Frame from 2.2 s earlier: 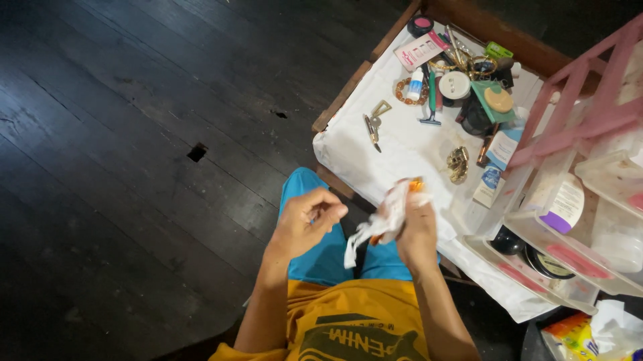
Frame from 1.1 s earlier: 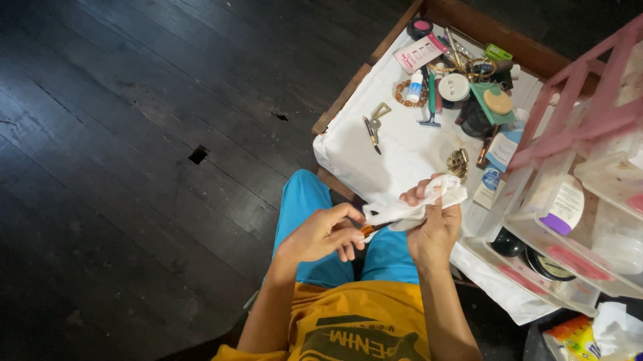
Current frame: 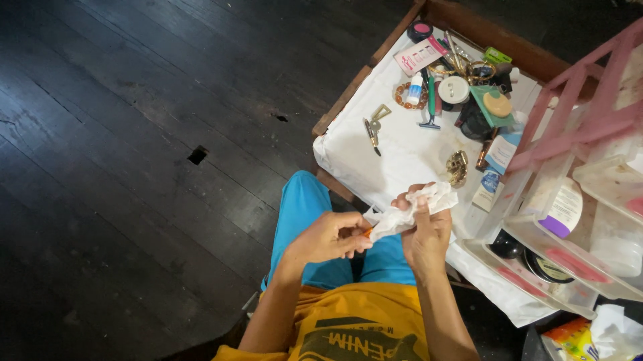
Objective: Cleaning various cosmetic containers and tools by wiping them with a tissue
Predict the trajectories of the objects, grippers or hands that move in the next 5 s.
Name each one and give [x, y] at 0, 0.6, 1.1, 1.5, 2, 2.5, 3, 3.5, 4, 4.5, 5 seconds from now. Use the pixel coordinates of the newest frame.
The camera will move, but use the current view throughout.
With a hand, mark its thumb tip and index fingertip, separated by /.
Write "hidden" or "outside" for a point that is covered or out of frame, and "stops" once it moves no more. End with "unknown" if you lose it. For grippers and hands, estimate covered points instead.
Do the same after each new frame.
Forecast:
black and amber cosmetic tube: [398, 216] [401, 218] [400, 216] [388, 216] [405, 217] [404, 214] [396, 213] [385, 211] [392, 212] [389, 203] [377, 198]
crumpled white tissue: [412, 209] [413, 212] [414, 211] [408, 210] [419, 212] [417, 208] [414, 205] [406, 202] [404, 205] [393, 205] [372, 214]
left hand: [370, 242]/[372, 237] [371, 241]/[375, 240] [368, 232]/[374, 237] [373, 242]/[366, 226] [378, 244]/[374, 230] [375, 233]/[378, 244] [369, 230]/[369, 238] [370, 235]/[361, 220] [368, 227]/[370, 244] [371, 237]/[356, 225] [335, 205]/[331, 186]
right hand: [425, 196]/[424, 190] [431, 197]/[426, 189] [438, 192]/[429, 187] [431, 197]/[424, 188] [441, 197]/[430, 188] [441, 192]/[430, 185] [437, 186]/[425, 178] [428, 186]/[417, 177] [423, 187]/[409, 176] [408, 189]/[395, 176] [375, 205]/[363, 203]

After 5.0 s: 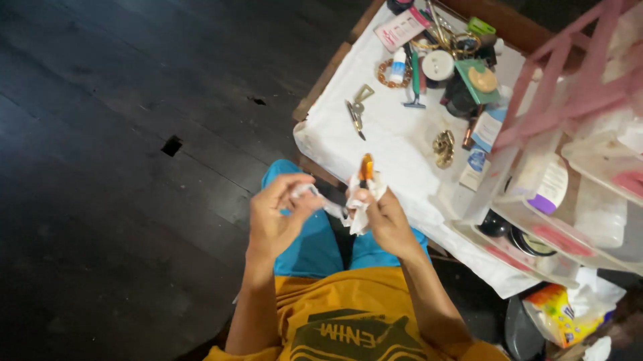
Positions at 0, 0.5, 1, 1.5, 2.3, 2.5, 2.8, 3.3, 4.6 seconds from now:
black and amber cosmetic tube: [364, 188] [343, 224] [342, 218] [345, 223] [335, 217] [344, 225] [337, 222] [345, 224] [405, 194]
crumpled white tissue: [360, 206] [351, 241] [352, 238] [354, 241] [354, 240] [353, 243] [351, 243] [352, 244] [406, 197]
left hand: [321, 199]/[315, 179] [335, 213]/[334, 200] [329, 199]/[325, 195] [338, 215]/[342, 209] [316, 200]/[307, 194] [332, 206]/[319, 204] [318, 200]/[306, 197] [332, 214]/[331, 198] [366, 219]/[365, 215]
right hand: [363, 195]/[350, 193] [345, 234]/[336, 231] [349, 233]/[333, 219] [349, 235]/[330, 218] [353, 235]/[336, 218] [347, 235]/[330, 219] [346, 236]/[334, 229] [345, 235]/[328, 216] [435, 181]/[419, 168]

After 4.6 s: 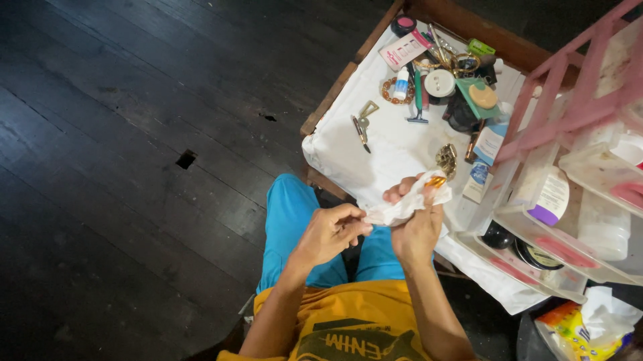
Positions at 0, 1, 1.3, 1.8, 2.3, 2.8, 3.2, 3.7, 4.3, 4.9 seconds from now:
black and amber cosmetic tube: [406, 201] [399, 212] [381, 213] [390, 210] [391, 214] [399, 216] [398, 217] [392, 213] [386, 208] [389, 197]
crumpled white tissue: [407, 204] [412, 209] [410, 204] [403, 207] [395, 210] [406, 212] [400, 213] [390, 205] [383, 205] [368, 206]
left hand: [368, 225]/[367, 221] [370, 243]/[375, 234] [365, 238]/[359, 223] [369, 246]/[360, 227] [369, 246]/[358, 236] [370, 244]/[372, 246] [370, 246]/[371, 247] [370, 243]/[361, 230] [371, 244]/[357, 221] [361, 245]/[351, 225]
right hand: [435, 188]/[419, 176] [437, 184]/[417, 184] [433, 181]/[415, 182] [432, 186]/[405, 180] [421, 187]/[402, 179] [438, 187]/[416, 186] [432, 186]/[411, 188] [415, 190]/[402, 183] [408, 188]/[394, 188] [394, 195]/[380, 203]

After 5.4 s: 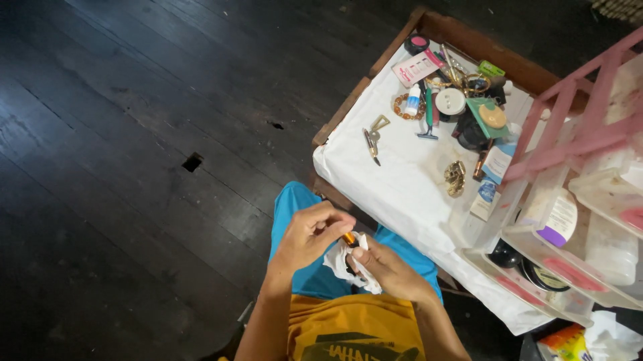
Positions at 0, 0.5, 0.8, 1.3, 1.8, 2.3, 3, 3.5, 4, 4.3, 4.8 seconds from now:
black and amber cosmetic tube: [356, 248] [354, 243] [351, 243] [349, 241] [343, 233] [335, 227] [348, 238] [351, 242] [349, 241] [348, 234] [360, 248]
crumpled white tissue: [349, 264] [352, 265] [352, 266] [351, 265] [355, 263] [354, 263] [351, 262] [350, 262] [351, 266] [357, 267] [361, 266]
left hand: [348, 222]/[353, 218] [344, 218]/[344, 220] [348, 226]/[344, 226] [335, 227]/[345, 211] [326, 209]/[324, 202] [316, 204]/[315, 199] [340, 219]/[341, 207] [344, 222]/[345, 212] [337, 218]/[337, 213] [331, 211]/[334, 209] [356, 232]/[356, 230]
right hand: [353, 247]/[351, 258] [356, 251]/[358, 269] [351, 252]/[346, 254] [352, 247]/[334, 232] [356, 247]/[347, 253] [356, 246]/[345, 252] [351, 244]/[345, 254] [351, 241]/[337, 240] [351, 248]/[345, 255] [357, 249]/[352, 259] [359, 245]/[346, 251]

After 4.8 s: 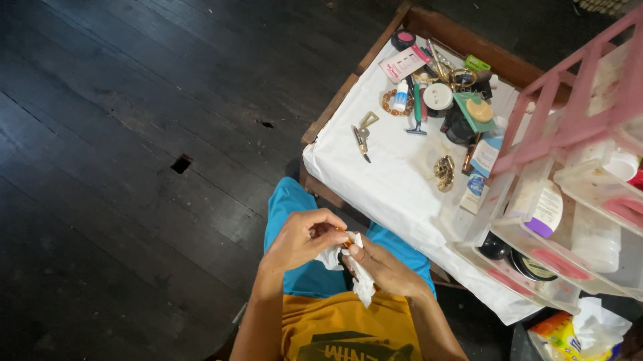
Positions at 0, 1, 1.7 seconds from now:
black and amber cosmetic tube: [351, 249] [351, 248] [398, 198]
crumpled white tissue: [353, 267] [355, 265] [380, 228]
left hand: [346, 233]/[346, 231] [349, 232]/[350, 229] [334, 216]/[333, 224]
right hand: [349, 246]/[337, 252] [351, 245]/[336, 246] [403, 193]/[386, 198]

